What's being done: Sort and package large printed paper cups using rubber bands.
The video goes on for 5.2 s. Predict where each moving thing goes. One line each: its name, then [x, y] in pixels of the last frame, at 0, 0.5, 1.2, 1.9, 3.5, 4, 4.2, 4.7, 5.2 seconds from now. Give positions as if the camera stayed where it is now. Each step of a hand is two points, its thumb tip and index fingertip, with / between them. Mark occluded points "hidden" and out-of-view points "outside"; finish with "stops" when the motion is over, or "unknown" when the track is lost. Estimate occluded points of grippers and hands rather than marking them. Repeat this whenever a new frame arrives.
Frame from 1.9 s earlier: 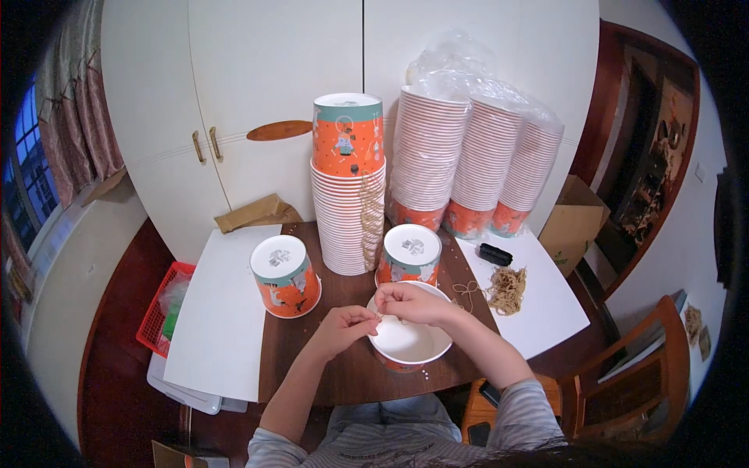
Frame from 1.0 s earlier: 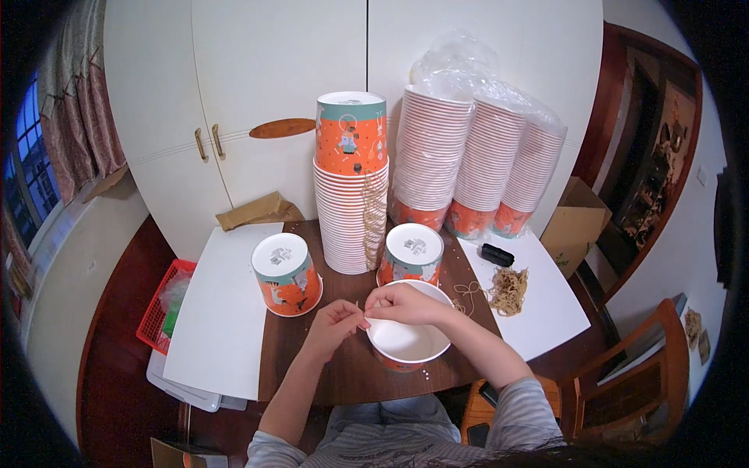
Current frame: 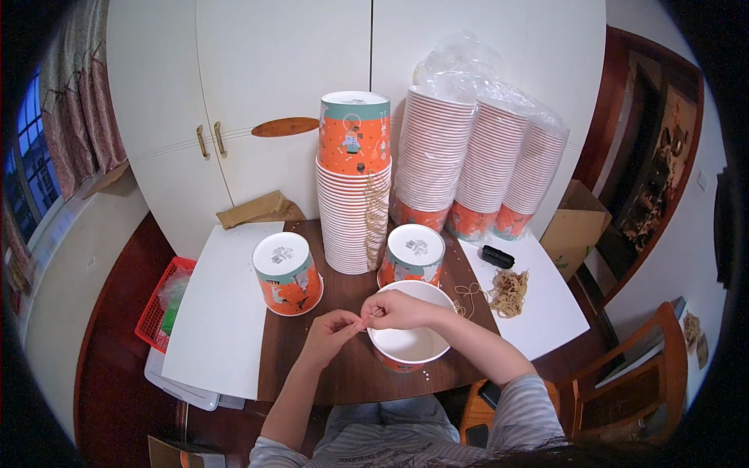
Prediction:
left hand: [359, 325]/[361, 321] [351, 321]/[356, 318] [361, 332]/[359, 327] [358, 329]/[356, 327] [344, 322]/[345, 322] [350, 321]/[350, 323] [360, 322]/[360, 320] [363, 324]/[364, 321] [350, 320]/[351, 318]
right hand: [367, 325]/[367, 324] [370, 324]/[369, 324] [369, 328]/[367, 327] [365, 322]/[364, 325] [379, 324]/[372, 322] [377, 332]/[375, 326] [375, 324]/[375, 317] [362, 316]/[360, 308] [359, 328]/[363, 321]

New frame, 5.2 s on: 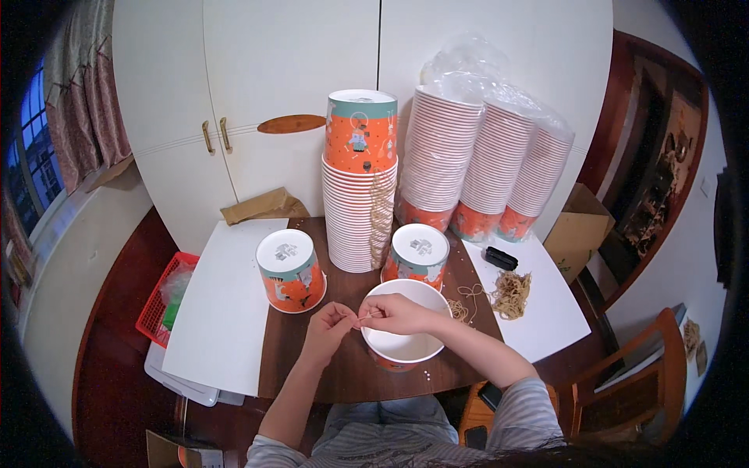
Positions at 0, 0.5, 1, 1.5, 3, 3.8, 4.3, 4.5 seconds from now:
left hand: [353, 318]/[353, 316] [342, 319]/[333, 314] [356, 324]/[354, 313] [355, 324]/[348, 318] [359, 325]/[358, 322] [357, 322]/[357, 315] [352, 319]/[352, 316] [354, 322]/[352, 318]

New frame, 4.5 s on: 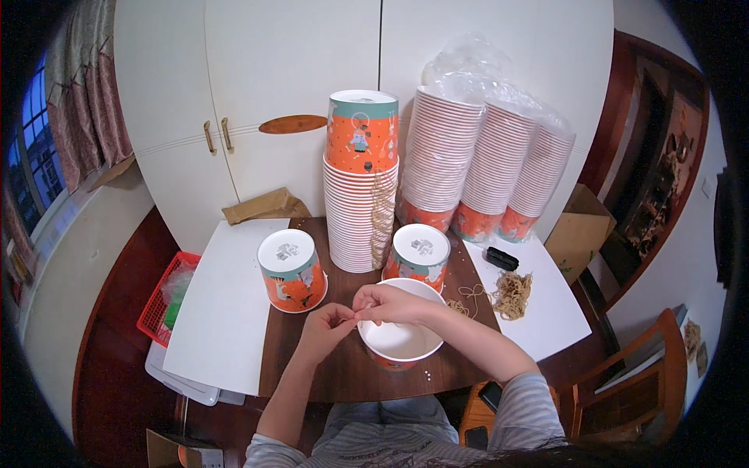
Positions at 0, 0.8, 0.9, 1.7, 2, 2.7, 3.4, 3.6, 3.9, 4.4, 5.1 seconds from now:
left hand: [356, 321]/[354, 318] [337, 311]/[342, 305] [337, 310]/[343, 305] [358, 319]/[352, 313] [360, 321]/[353, 313] [358, 319]/[354, 316] [358, 316]/[353, 316] [358, 316]/[354, 315] [356, 318]/[354, 315] [354, 318]/[354, 318] [351, 313]/[350, 315]

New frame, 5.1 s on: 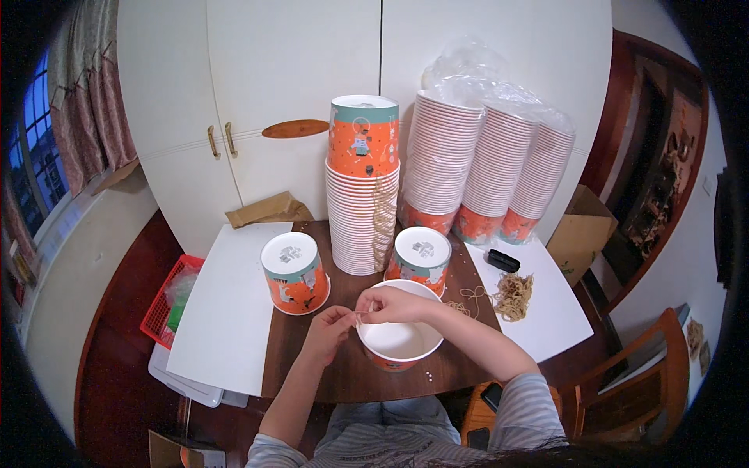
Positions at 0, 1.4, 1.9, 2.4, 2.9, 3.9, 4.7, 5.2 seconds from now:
large orange printed paper cup: [400, 328] [397, 328] [398, 329] [397, 325] [395, 324] [413, 317] stops
thin tan string band: [357, 316] [354, 308] [356, 310] [356, 309] [353, 319] [377, 312] [370, 310] [368, 309]
left hand: [352, 314]/[351, 317] [351, 319]/[352, 317] [357, 315]/[358, 309] [355, 314]/[357, 314] [351, 322]/[351, 320] [366, 318]/[372, 313] [366, 313]/[365, 306] [366, 315]/[360, 303]
right hand: [362, 323]/[360, 318] [362, 311]/[361, 313] [359, 307]/[358, 311] [361, 314]/[360, 308] [358, 319]/[354, 318] [380, 313]/[377, 311] [377, 314]/[371, 309] [374, 308]/[373, 302]

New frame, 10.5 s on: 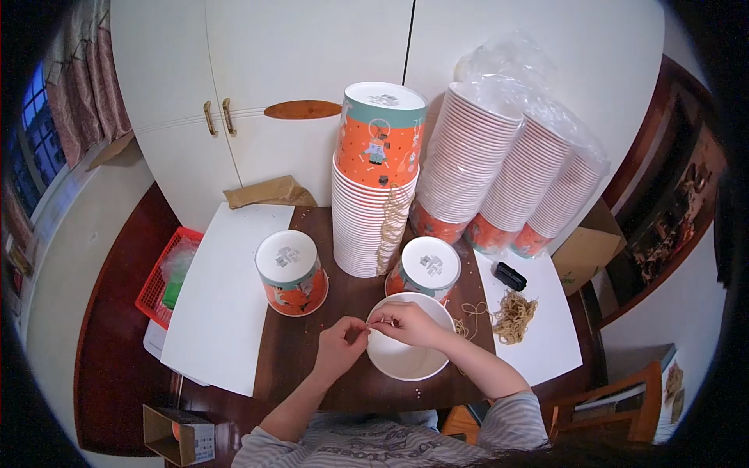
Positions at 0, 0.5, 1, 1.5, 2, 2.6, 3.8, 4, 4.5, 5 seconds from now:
left hand: [367, 333]/[364, 327] [363, 330]/[361, 322] [362, 342]/[359, 335] [355, 336]/[352, 330] [348, 333]/[346, 327] [370, 338]/[364, 327] [368, 336]/[367, 332] stops

